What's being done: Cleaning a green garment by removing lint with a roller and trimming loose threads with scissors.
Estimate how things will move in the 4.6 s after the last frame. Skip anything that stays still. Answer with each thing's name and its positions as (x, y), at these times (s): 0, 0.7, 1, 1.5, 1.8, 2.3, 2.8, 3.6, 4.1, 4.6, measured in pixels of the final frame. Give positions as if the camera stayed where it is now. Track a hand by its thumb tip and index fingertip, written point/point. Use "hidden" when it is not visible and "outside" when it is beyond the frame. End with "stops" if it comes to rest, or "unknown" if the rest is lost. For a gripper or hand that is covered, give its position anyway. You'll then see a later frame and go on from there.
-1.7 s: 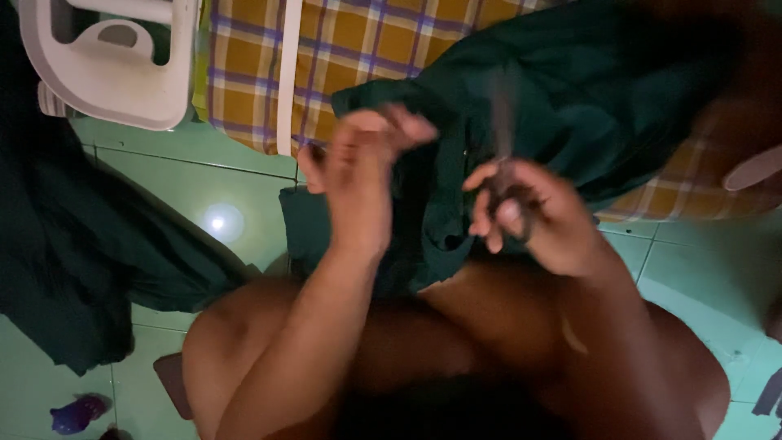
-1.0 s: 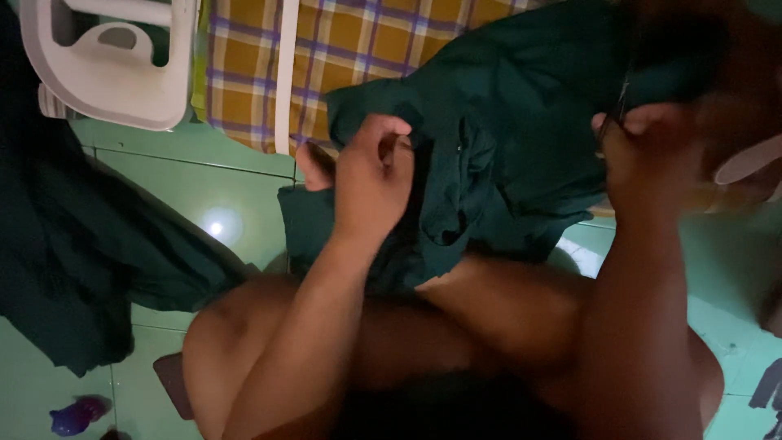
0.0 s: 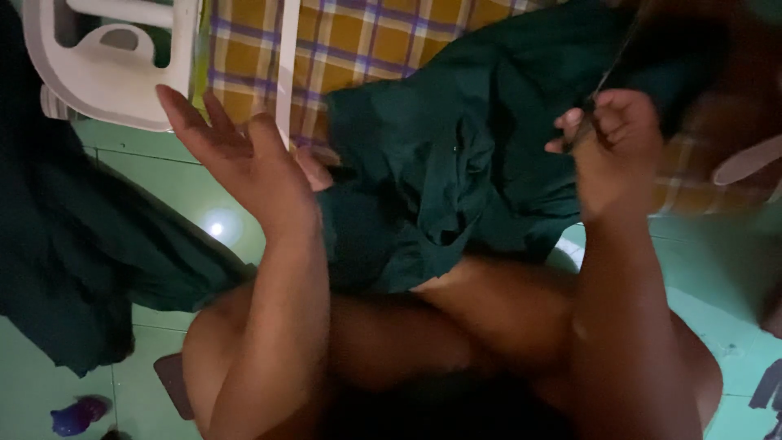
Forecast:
black-handled scissors: (595, 98) (504, 114) (503, 114) (503, 121) (492, 130) (508, 125) (526, 126) (534, 133) (542, 124) (475, 210)
dark green garment: (507, 134) (510, 136) (509, 136) (508, 137) (505, 137) (503, 139) (500, 141) (494, 146) (492, 141) (488, 130)
left hand: (261, 111)/(179, 92) (448, 153)/(451, 124) (451, 155)/(455, 120) (426, 136)/(444, 148) (410, 129)/(437, 138) (425, 135)/(432, 128) (473, 176)/(484, 160) (460, 165)/(467, 172) (452, 158)/(459, 167) (413, 134)/(426, 142)
right hand: (574, 116)/(593, 101) (490, 156)/(521, 99) (484, 158)/(520, 99) (482, 164)/(518, 97) (474, 177)/(510, 100) (482, 176)/(522, 94) (500, 182)/(536, 92) (512, 192)/(526, 95) (526, 173)/(530, 103) (496, 238)/(452, 229)

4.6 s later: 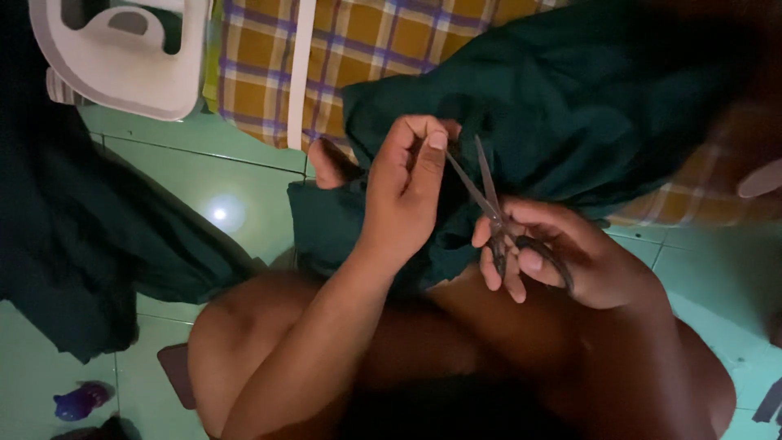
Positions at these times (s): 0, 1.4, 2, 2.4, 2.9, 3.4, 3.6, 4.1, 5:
black-handled scissors: (499, 220) (667, 122) (562, 132) (574, 162) (587, 148) (582, 156) (566, 166) (580, 158) (605, 136)
left hand: (436, 137)/(448, 145) (396, 119)/(400, 106) (499, 179)/(497, 123) (477, 165)/(487, 167) (501, 185)/(492, 158) (501, 180)/(490, 158) (494, 174)/(487, 153) (481, 169)/(485, 168) (461, 159)/(470, 167)
right hand: (522, 253)/(471, 238) (650, 140)/(641, 95) (514, 180)/(569, 107) (521, 215)/(575, 127) (534, 202)/(582, 114) (528, 207)/(574, 125) (515, 215)/(560, 132) (524, 207)/(569, 123) (563, 186)/(584, 116)

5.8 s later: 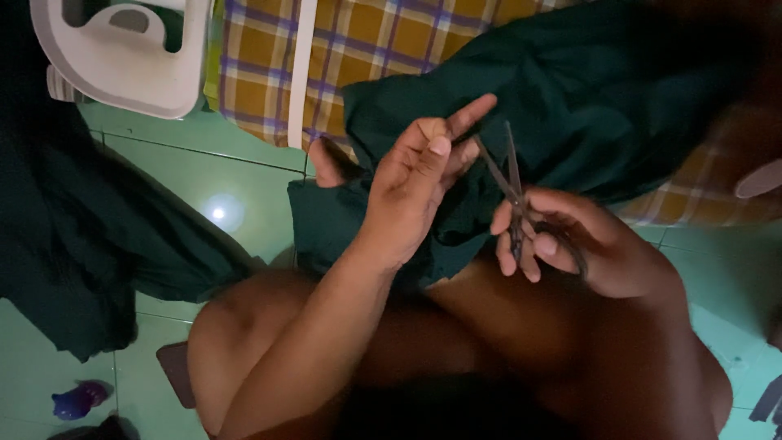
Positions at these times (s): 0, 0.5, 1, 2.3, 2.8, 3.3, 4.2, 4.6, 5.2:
black-handled scissors: (517, 202) (507, 180) (521, 164) (608, 119) (605, 118) (623, 153) (627, 123) (671, 120) (685, 115)
left hand: (440, 144)/(450, 156) (460, 155)/(469, 170) (421, 137)/(428, 140) (468, 163)/(469, 139) (459, 151)/(466, 129) (467, 161)/(475, 135) (499, 215)/(475, 225) (450, 183)/(466, 151) (436, 167)/(463, 125)
right hand: (530, 236)/(490, 231) (513, 215)/(476, 201) (525, 212)/(493, 186) (570, 124)/(594, 95) (563, 127)/(581, 94) (565, 170)/(607, 108) (568, 152)/(602, 103) (611, 146)/(649, 94) (634, 152)/(651, 100)

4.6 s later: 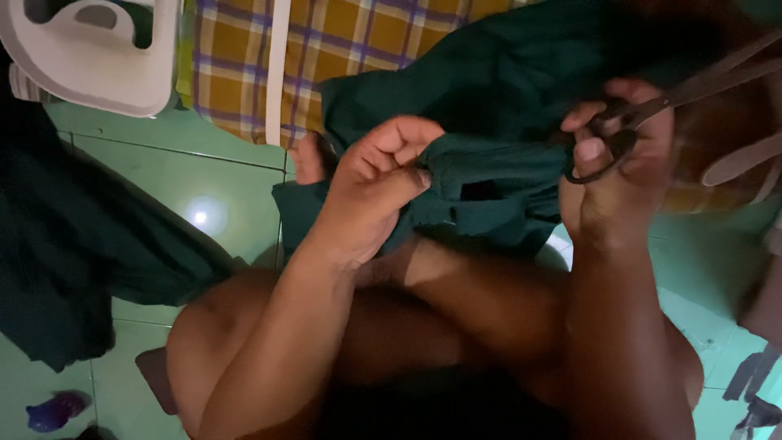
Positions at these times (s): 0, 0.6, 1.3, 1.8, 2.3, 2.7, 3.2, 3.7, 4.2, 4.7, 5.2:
black-handled scissors: (638, 114) (650, 109) (650, 108) (654, 100) (658, 99) (654, 98) (653, 111) (575, 171) (571, 160) (605, 129) (609, 130)
dark green garment: (495, 137) (495, 134) (498, 134) (498, 133) (499, 133) (498, 134) (499, 133) (499, 126) (509, 130) stops
left hand: (429, 178)/(444, 146) (416, 163)/(440, 121) (439, 168)/(433, 162) (394, 138)/(392, 130) (399, 142)/(408, 126) (411, 151)/(423, 132) (402, 150)/(414, 129) (389, 139)/(409, 122) (407, 151)/(419, 143) (403, 149)/(413, 140) (394, 143)/(396, 135)
right hand: (583, 140)/(617, 89) (604, 145)/(619, 95) (616, 143)/(620, 90) (622, 129)/(626, 85) (630, 123)/(630, 82) (618, 114)/(631, 84) (619, 114)/(642, 86) (492, 189)/(584, 130) (500, 176)/(593, 135) (545, 146)/(614, 107) (549, 146)/(626, 98)

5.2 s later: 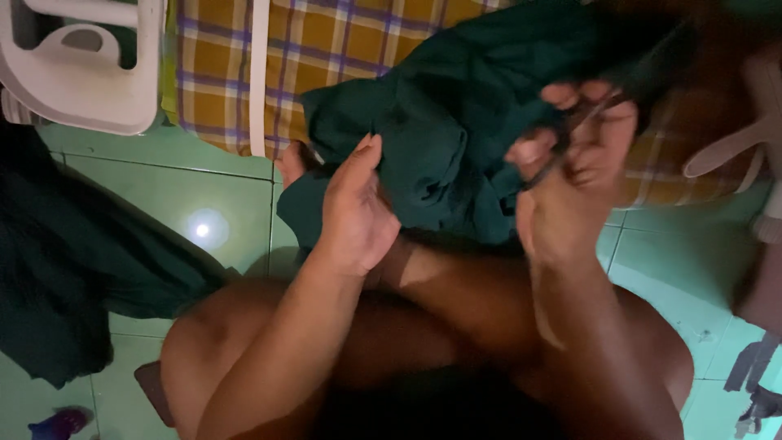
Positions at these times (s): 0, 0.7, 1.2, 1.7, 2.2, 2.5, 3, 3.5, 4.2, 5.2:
black-handled scissors: (577, 126) (552, 119) (647, 99) (655, 106) (662, 112) (598, 126) (530, 167) (525, 165) hidden (503, 157)
dark green garment: (477, 132) (475, 132) (480, 132) (485, 133) (482, 131) (479, 132) (476, 132) (480, 134) (480, 135) (478, 149)
left hand: (373, 148)/(375, 140) (369, 149)/(375, 134) (363, 146)/(366, 131) (362, 144)/(367, 134) (378, 151)/(374, 139) (396, 176)/(420, 178) (379, 179)/(394, 181) (400, 182)/(399, 203) (391, 180)/(404, 198) (407, 225)/(399, 234)
right hand: (522, 144)/(590, 94) (503, 150)/(550, 98) (638, 91)/(675, 67) (684, 103)/(713, 86) (664, 101)/(673, 63) (532, 162)/(593, 97) (473, 194)/(535, 135) (471, 188)/(529, 136) (647, 100)/(682, 74) (467, 216)/(484, 148)

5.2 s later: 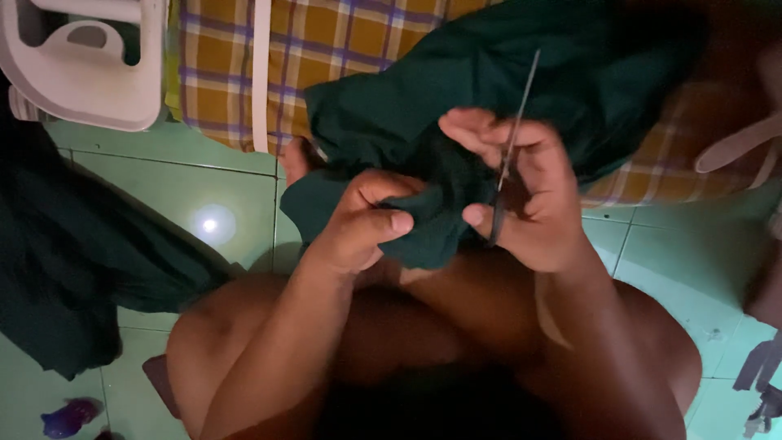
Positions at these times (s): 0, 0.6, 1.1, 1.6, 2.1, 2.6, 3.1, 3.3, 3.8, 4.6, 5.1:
black-handled scissors: (508, 153) (581, 140) (586, 139) (550, 159) (554, 157) (558, 144) (561, 148) (557, 155) (561, 160) (582, 137) (574, 139)
dark green garment: (483, 144) (481, 134) (478, 133) (479, 133) (471, 130) (468, 130) (471, 131) (473, 130) (471, 131) (468, 128) (463, 126)
left hand: (410, 221)/(402, 231) (445, 230)/(399, 229) (445, 216)/(388, 222) (439, 225)/(445, 164) (429, 202)/(439, 177) (408, 189)/(429, 171) (411, 184)/(419, 157) (408, 169)/(440, 147) (448, 211)/(461, 196) (429, 210)/(452, 157) (388, 185)/(407, 196)
right hand: (471, 212)/(488, 143) (521, 164)/(575, 120) (522, 167)/(578, 121) (491, 191)/(540, 142) (497, 181)/(548, 136) (504, 169)/(552, 126) (500, 179)/(552, 129) (497, 184)/(549, 136) (501, 186)/(558, 135) (527, 183)/(575, 104) (515, 191)/(555, 107)

